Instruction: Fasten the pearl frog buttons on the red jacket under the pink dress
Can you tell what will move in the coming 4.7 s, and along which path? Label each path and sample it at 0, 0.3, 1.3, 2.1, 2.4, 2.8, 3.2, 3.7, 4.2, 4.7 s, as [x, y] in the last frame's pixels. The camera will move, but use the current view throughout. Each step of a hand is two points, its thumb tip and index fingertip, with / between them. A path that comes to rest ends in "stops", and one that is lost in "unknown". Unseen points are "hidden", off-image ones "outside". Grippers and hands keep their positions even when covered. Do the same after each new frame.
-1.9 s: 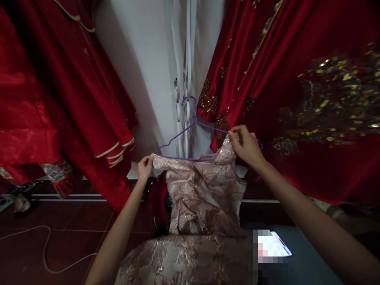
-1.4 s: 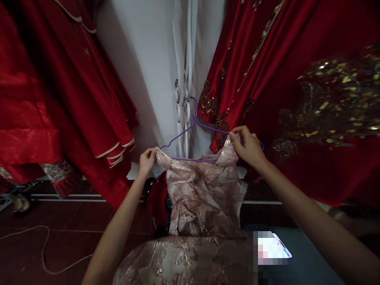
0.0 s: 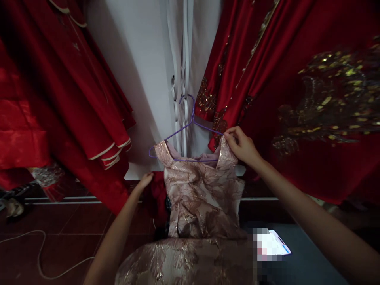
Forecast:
pink brocade dress: [202, 204] [203, 205] [210, 209] [205, 211] [204, 208] [202, 207] [206, 208] [199, 222] stops
red jacket with pearl buttons: [156, 196] [146, 177] [154, 170] [168, 150] [184, 144] [194, 145] [198, 144] [200, 145] [195, 159] [199, 157]
left hand: [157, 173]/[158, 177] [153, 141]/[155, 145] [168, 130]/[167, 134] [169, 133]/[168, 137] [164, 131]/[163, 132] [164, 133]/[159, 132] [171, 137]/[166, 136] [164, 143]/[162, 139] [192, 167]/[192, 163] [170, 174]/[171, 167]
right hand: [226, 136]/[226, 135] [227, 134]/[227, 134] [186, 148]/[186, 152] [198, 140]/[195, 134] [224, 133]/[220, 130] [264, 145]/[263, 142] [230, 139]/[225, 139] [203, 162]/[203, 159] [196, 160]/[194, 159] [202, 167]/[202, 162]

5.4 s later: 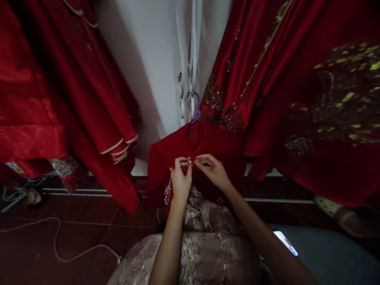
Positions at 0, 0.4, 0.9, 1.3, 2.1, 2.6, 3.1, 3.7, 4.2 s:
left hand: [191, 166]/[188, 159] [193, 167]/[193, 164] [195, 165]/[194, 164] [195, 164]/[195, 162] [200, 174]/[200, 165] [195, 174]/[195, 172] [185, 173]/[185, 173] [180, 180]/[181, 179] [175, 175]/[173, 169]
right hand: [198, 164]/[198, 159] [198, 164]/[197, 159] [199, 165]/[198, 157] [197, 163]/[196, 154] [221, 164]/[219, 164] [205, 176]/[199, 172] [198, 188]/[200, 177] [187, 182]/[189, 178] [189, 182]/[186, 178]

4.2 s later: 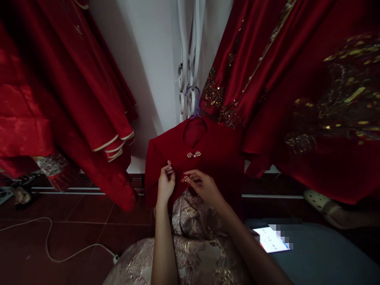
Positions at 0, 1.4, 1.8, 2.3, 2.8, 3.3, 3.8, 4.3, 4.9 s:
left hand: [173, 174]/[171, 168] [177, 173]/[178, 169] [172, 184]/[176, 177] [180, 195]/[178, 184] [178, 177]/[177, 173] [186, 180]/[184, 176] [185, 181]/[185, 180] [186, 183]/[186, 184] [187, 182]/[187, 183]
right hand: [188, 180]/[185, 176] [182, 169]/[181, 166] [201, 178]/[197, 178] [198, 194]/[198, 189] [196, 180]/[197, 177] [193, 175]/[192, 173] [191, 179]/[188, 176] stops

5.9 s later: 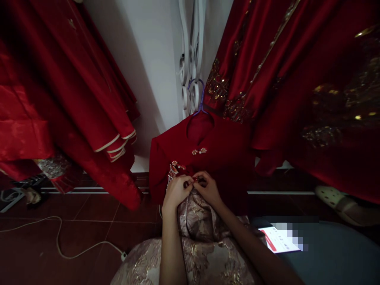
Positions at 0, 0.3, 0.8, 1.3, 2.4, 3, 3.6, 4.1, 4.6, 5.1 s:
left hand: [191, 185]/[197, 183] [191, 185]/[194, 184] [195, 183]/[193, 180] [194, 180]/[193, 180] [177, 167]/[178, 166] [176, 166]/[177, 165] [172, 168]/[168, 166] [202, 152]/[202, 149] [204, 150]/[209, 148] [191, 144]/[189, 135]
right hand: [195, 183]/[194, 178] [197, 182]/[195, 177] [202, 176]/[201, 175] [200, 177]/[199, 178] [201, 183]/[199, 182] [200, 184]/[198, 183] [200, 185]/[197, 184] [200, 184]/[198, 184] [200, 184]/[198, 184] [205, 146]/[199, 138]

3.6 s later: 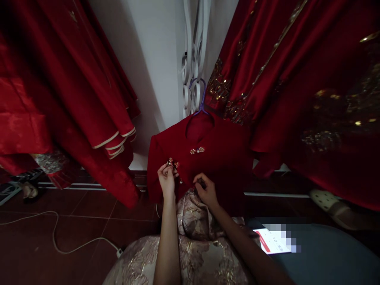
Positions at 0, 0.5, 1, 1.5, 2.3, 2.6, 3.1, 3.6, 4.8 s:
pink brocade dress: [197, 222] [197, 222] [197, 222] [197, 222] [211, 201] [211, 200] [212, 199] [212, 200] [213, 202]
red jacket with pearl buttons: [198, 160] [200, 160] [201, 159] [204, 162] [203, 143] [159, 197] [163, 198] stops
left hand: [170, 168]/[167, 165] [200, 153]/[201, 150] [203, 151]/[207, 149] [190, 145]/[189, 136] unknown
right hand: [197, 185]/[195, 185] [198, 185]/[195, 184] [198, 185]/[195, 184] [204, 147]/[198, 139] [255, 135]/[252, 143] [251, 133]/[245, 134] [258, 130]/[256, 129] [260, 151]/[256, 148] [293, 149]/[290, 146]

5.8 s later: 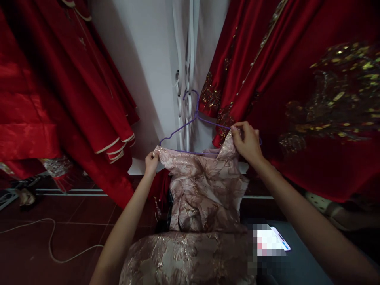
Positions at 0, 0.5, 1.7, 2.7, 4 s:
red jacket with pearl buttons: [159, 194] [159, 194] [159, 194] [146, 173] [158, 166]
left hand: [158, 151]/[159, 153] [156, 151]/[157, 153] [161, 142]/[163, 142] [153, 138]/[151, 143] [173, 127]/[173, 131]
right hand: [233, 129]/[232, 128] [235, 128]/[234, 127] [231, 129]/[229, 129] [229, 131]/[226, 132] [189, 145]/[187, 147]

